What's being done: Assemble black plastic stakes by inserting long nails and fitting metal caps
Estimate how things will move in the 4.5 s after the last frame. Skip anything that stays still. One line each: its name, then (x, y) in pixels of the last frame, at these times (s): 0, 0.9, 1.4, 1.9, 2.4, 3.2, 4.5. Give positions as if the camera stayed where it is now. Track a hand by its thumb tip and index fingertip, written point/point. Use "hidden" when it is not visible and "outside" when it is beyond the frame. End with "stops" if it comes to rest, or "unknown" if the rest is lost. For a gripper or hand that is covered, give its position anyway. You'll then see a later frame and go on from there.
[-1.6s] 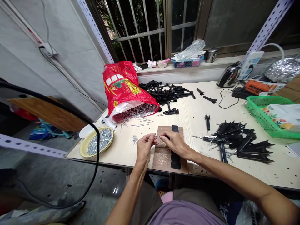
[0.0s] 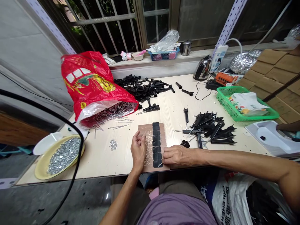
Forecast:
black plastic stake with nail: (152, 109) (152, 109) (156, 112) (152, 125) (148, 135) (159, 139) (176, 133)
left hand: (145, 136)/(140, 131) (144, 137)/(140, 132) (105, 146)/(109, 142) (110, 141)/(111, 142) (116, 138)/(119, 137) (128, 138)/(129, 135) (146, 138)/(145, 133)
right hand: (166, 153)/(164, 157) (158, 117)/(159, 118) (145, 116)/(146, 116) (138, 126)/(134, 125) (129, 138)/(123, 137) (138, 138)/(136, 137) (160, 133)/(159, 133)

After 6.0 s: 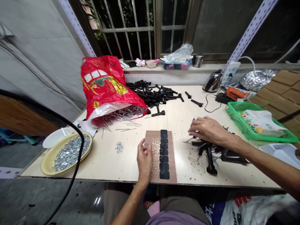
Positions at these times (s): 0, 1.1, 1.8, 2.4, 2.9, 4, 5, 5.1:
black plastic stake with nail: (158, 114) (155, 135) (165, 147) (170, 147) (168, 148) (189, 146) (187, 152) (187, 152)
right hand: (186, 134)/(188, 134) (144, 135)/(141, 132) (141, 150)/(140, 148) (146, 150)/(147, 150) (147, 150)/(147, 149) (172, 152)/(172, 155) (166, 111)/(168, 115) (158, 108)/(160, 110)

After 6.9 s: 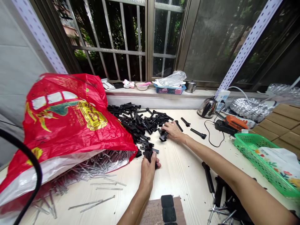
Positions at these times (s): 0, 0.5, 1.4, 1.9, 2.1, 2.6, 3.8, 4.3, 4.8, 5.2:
bunch of black plastic stakes: (150, 155) (148, 156) hidden hidden hidden hidden hidden hidden outside outside
right hand: (168, 131)/(163, 130) (164, 150)/(161, 148) outside/(105, 224) unknown

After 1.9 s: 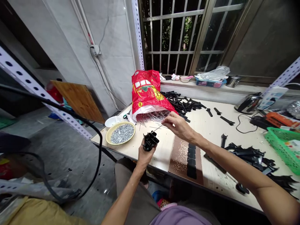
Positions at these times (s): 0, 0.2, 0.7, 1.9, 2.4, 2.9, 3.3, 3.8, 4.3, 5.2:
bunch of black plastic stakes: (150, 141) (153, 143) (147, 146) (146, 137) (147, 135) (149, 132) (145, 131) (145, 131) (147, 130) (141, 116)
left hand: (156, 145)/(151, 137) (158, 147)/(154, 139) (156, 146)/(151, 146) (156, 141)/(150, 136) (154, 135)/(153, 136) (157, 134)/(155, 136) (151, 131)/(150, 130) (151, 130)/(150, 129) (153, 130)/(153, 128) (150, 119)/(148, 119)
right hand: (164, 124)/(162, 124) (162, 132)/(160, 130) (153, 128)/(154, 125) (162, 120)/(162, 122) (160, 126)/(159, 126) (163, 126)/(159, 121) (158, 144)/(156, 143) (145, 158)/(145, 155) (141, 158)/(140, 159) (142, 148)/(140, 149)

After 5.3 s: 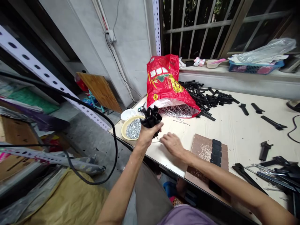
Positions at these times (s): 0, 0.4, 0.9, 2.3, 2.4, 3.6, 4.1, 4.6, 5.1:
bunch of black plastic stakes: (151, 118) (162, 129) (171, 137) (160, 129) (166, 130) (168, 128) (166, 127) (169, 126) (171, 124)
long metal nail: (156, 142) (174, 126) hidden hidden hidden hidden hidden hidden hidden
long metal nail: hidden hidden hidden (180, 128) (180, 128) (180, 129) (184, 117) (174, 121) hidden
left hand: (163, 123)/(159, 124) (172, 136)/(168, 136) (181, 143)/(178, 138) (172, 134)/(167, 131) (176, 134)/(169, 131) (178, 132)/(170, 126) (175, 131)/(170, 130) (180, 132)/(173, 127) (180, 129)/(175, 123)
right hand: (163, 141)/(162, 140) (182, 124)/(179, 125) (180, 130)/(183, 133) (185, 123)/(187, 120) (187, 122)/(187, 119) (183, 122)/(188, 126) (186, 109)/(188, 104) (176, 120)/(177, 117) (182, 128)/(184, 117)

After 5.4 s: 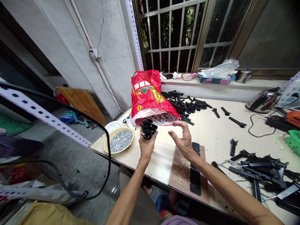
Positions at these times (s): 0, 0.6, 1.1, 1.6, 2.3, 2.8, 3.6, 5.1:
bunch of black plastic stakes: (149, 129) (165, 132) (187, 131) (200, 135) (196, 133) stops
black plastic stake with nail: hidden hidden hidden hidden (189, 140) (178, 153) (187, 156) (197, 157)
left hand: (159, 133)/(153, 129) (172, 137)/(168, 135) (187, 136)/(189, 131) (199, 136)/(212, 130) (152, 151)/(152, 151) (154, 150)/(154, 151) (163, 150)/(164, 148) (171, 152)/(171, 152)
right hand: (171, 131)/(174, 123) (184, 122)/(180, 119) (210, 123)/(205, 123) (211, 128)/(207, 128) (183, 141)/(181, 138) (171, 152)/(167, 150) (171, 153)/(169, 151) (178, 155)/(178, 154)

